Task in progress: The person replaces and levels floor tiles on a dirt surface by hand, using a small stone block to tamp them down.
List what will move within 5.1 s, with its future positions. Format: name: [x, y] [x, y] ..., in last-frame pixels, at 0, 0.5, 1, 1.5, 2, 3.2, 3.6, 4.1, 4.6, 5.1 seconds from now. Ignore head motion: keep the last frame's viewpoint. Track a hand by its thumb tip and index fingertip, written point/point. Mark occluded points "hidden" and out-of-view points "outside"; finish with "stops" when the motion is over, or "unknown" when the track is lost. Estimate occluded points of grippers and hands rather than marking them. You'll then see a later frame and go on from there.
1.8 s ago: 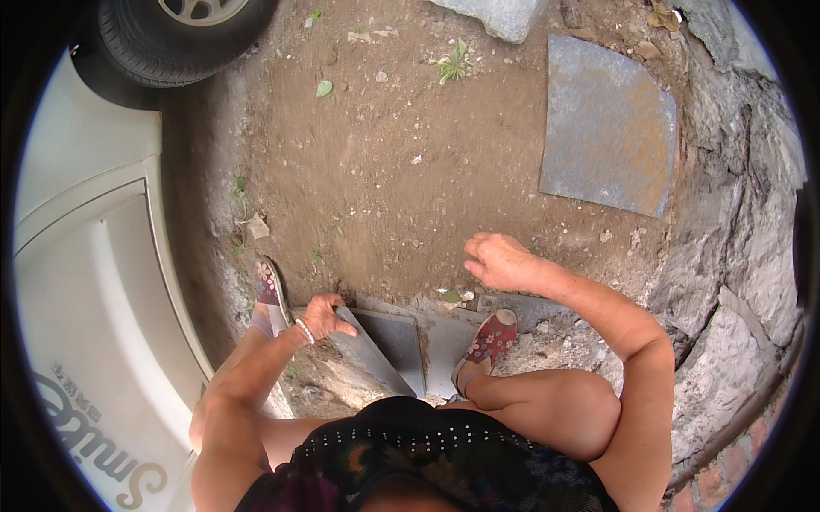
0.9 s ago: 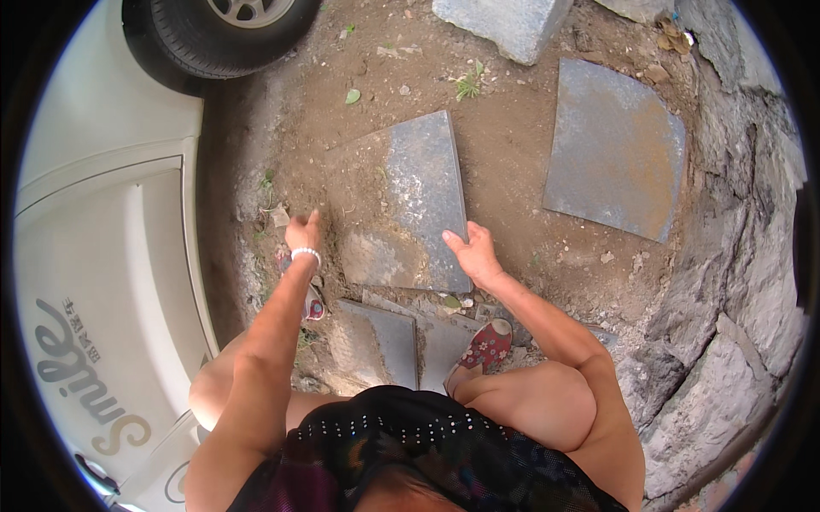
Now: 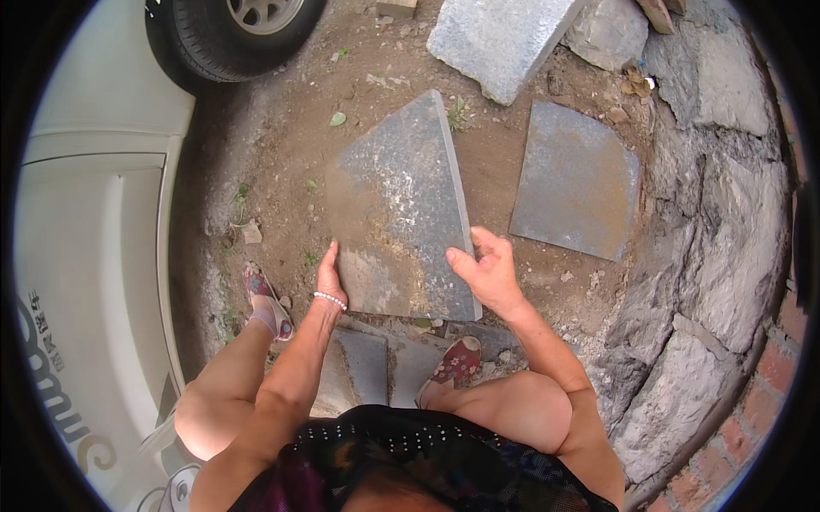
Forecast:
dirt-stained gray square tile: [400, 218] [433, 179] [442, 165] [439, 160] [438, 161] [439, 134] stops
large speckled granite block: [502, 38] [502, 38] [502, 38] [502, 38] [502, 38] [502, 38] outside outside [510, 4] outside
left hand: [335, 241]/[358, 241] [358, 172]/[348, 182] [369, 160]/[360, 170] [375, 167]/[356, 167] [377, 178]/[356, 164] [312, 23]/[292, 29] [412, 48]/[437, 66] [428, 56]/[447, 67] [435, 42]/[454, 53] [438, 35]/[465, 45]
right hand: [447, 253]/[450, 249] [488, 226]/[492, 229] [496, 212]/[508, 215] [452, 244]/[460, 206] [457, 247]/[454, 203] [561, 59]/[573, 67] outside outside [491, 73]/[528, 91] [488, 71]/[528, 93]

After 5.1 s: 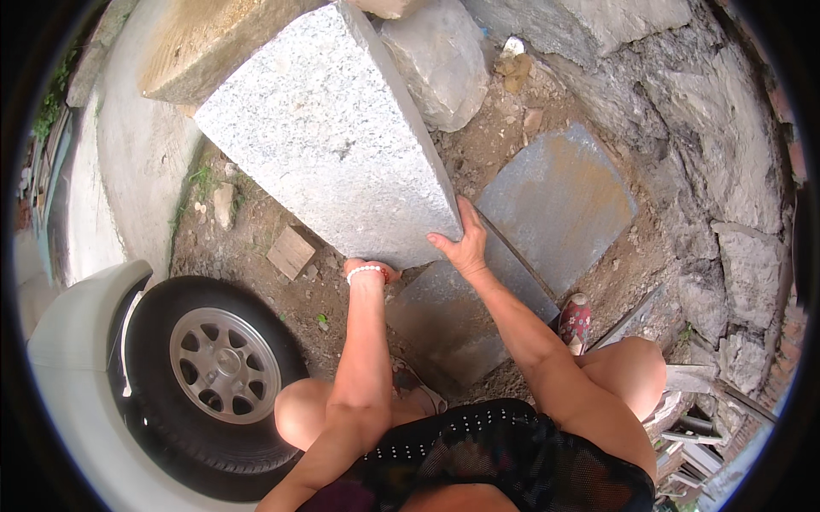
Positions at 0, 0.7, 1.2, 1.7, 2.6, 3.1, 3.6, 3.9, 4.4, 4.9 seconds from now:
large speckled granite block: [336, 141] [352, 130] [342, 147] [317, 182] [274, 217] [290, 222] [304, 233] [300, 278] [314, 317] [301, 325]
left hand: [356, 236]/[378, 215] [326, 150]/[283, 179] [300, 170]/[276, 185] [209, 184]/[228, 139] [224, 203]/[212, 180] [217, 176]/[243, 154] [220, 179]/[249, 152] [207, 215]/[234, 183] [174, 324]/[195, 279] [168, 322]/[180, 281]
right hand: [428, 234]/[463, 195] [441, 128]/[424, 137] [434, 150]/[431, 156] [387, 203]/[421, 191] [312, 199]/[340, 179] [179, 162]/[203, 118] [190, 175]/[209, 118] [193, 276]/[191, 203] [243, 422]/[203, 381] [281, 404]/[292, 331]

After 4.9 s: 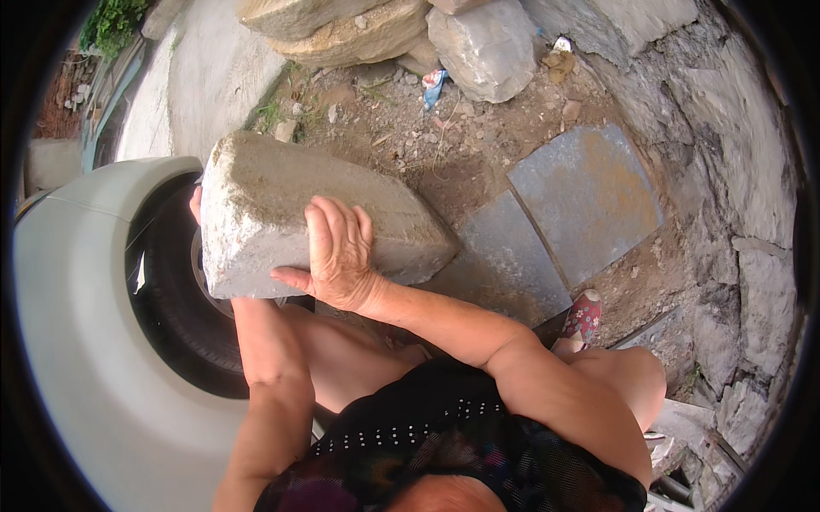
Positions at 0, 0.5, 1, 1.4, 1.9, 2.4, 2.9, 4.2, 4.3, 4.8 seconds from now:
large speckled granite block: [320, 218] [319, 208] [303, 171] [285, 165] [344, 96] [289, 105] [307, 78] [365, 111] stops
left hand: [203, 195]/[227, 167] [203, 238]/[215, 210] [211, 245]/[221, 213] [213, 218]/[223, 199] [262, 63]/[254, 75] [219, 90]/[238, 71] [220, 62]/[242, 59] [311, 126]/[269, 105] [316, 145]/[280, 122] [352, 190]/[314, 166]
right hand: [274, 277]/[312, 204] [255, 214]/[276, 152] [273, 108]/[275, 96] [256, 100]/[262, 91] [459, 21]/[437, 7] [294, 72]/[335, 35] outside [471, 138]/[479, 117] [472, 146]/[480, 121] [472, 178]/[489, 149]

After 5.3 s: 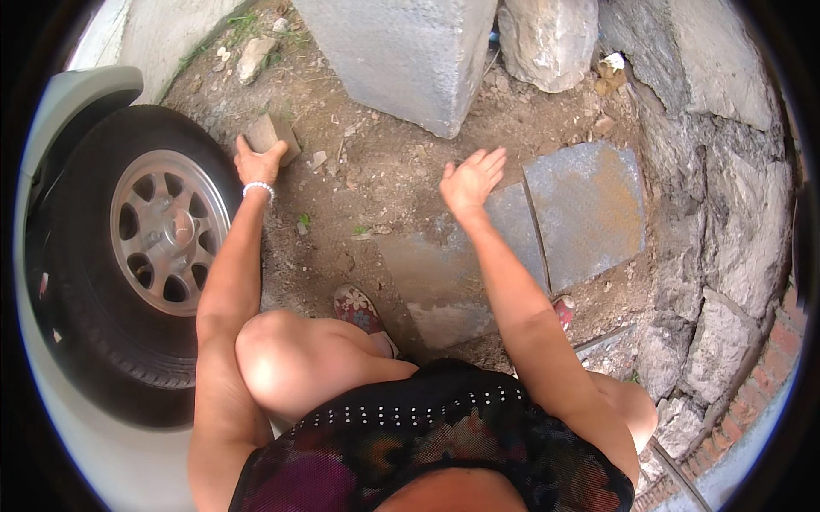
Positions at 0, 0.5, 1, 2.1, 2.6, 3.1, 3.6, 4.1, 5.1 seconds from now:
small gray pebble: hidden hidden [338, 198] hidden hidden hidden [486, 284] stops
left hand: [280, 146]/[237, 136] [294, 146]/[246, 137] [323, 189]/[326, 168] [395, 208]/[396, 180] [392, 222]/[395, 195] [359, 296]/[355, 274] [391, 273]/[354, 258] [437, 276]/[373, 258] unknown
right hand: [453, 166]/[480, 146] [380, 182]/[393, 166] [344, 207]/[360, 189] [462, 215]/[467, 196] [477, 233]/[475, 218] [493, 255]/[482, 239] [508, 219]/[512, 194] [495, 133]/[524, 109] [506, 146]/[523, 126]

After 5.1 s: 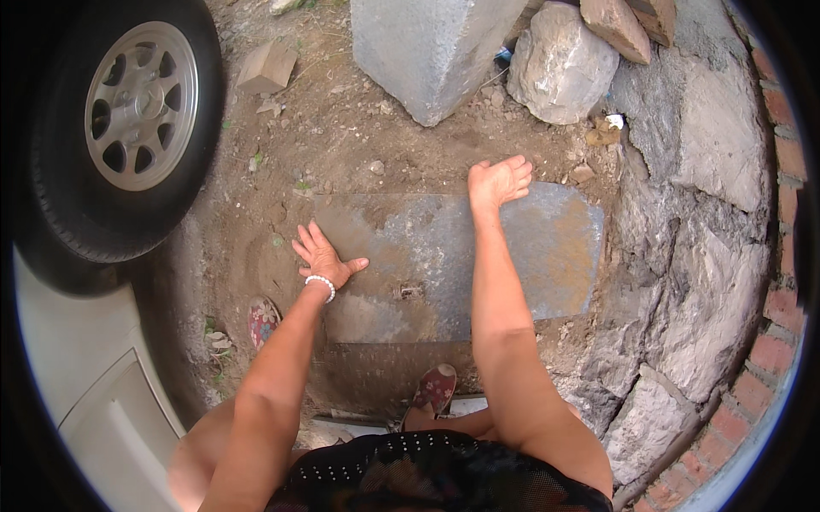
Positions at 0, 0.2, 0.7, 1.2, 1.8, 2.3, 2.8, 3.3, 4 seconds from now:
dirt-stained gray square tile: [395, 269] [395, 269] [395, 269] [395, 269] [405, 268] [396, 264] [404, 253] stops
right hand: [481, 162]/[506, 149] [420, 167]/[436, 145] [401, 166]/[417, 148] [522, 314]/[528, 300] [460, 338]/[473, 332] [464, 312]/[450, 329] [465, 310]/[454, 322] [460, 308]/[455, 321] [414, 334]/[406, 312]

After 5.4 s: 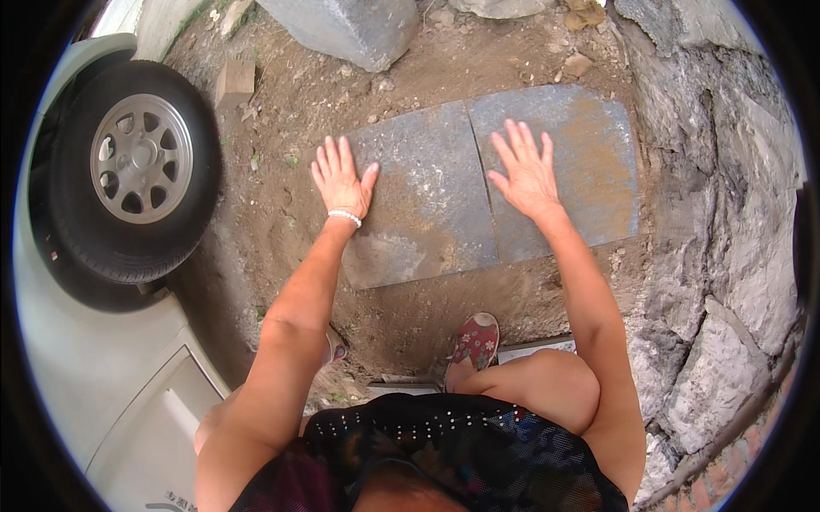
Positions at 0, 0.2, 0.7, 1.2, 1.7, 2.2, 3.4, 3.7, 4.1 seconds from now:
small gray pebble: hidden hidden hidden hidden hidden hidden [302, 234] [326, 222] hidden
left hand: [386, 168]/[353, 139] [388, 225]/[352, 198] [374, 175]/[343, 146] [372, 159]/[341, 137] [363, 170]/[326, 154] [362, 208]/[324, 190] [318, 225]/[308, 208] [341, 214]/[331, 201] [252, 118]/[232, 127]
right hand: [488, 176]/[491, 140] [465, 236]/[467, 196] [441, 215]/[429, 176] [409, 150]/[418, 110] [409, 142]/[411, 107] [467, 170]/[488, 126] [465, 207]/[468, 185] [465, 222]/[467, 202] [475, 225]/[477, 204]

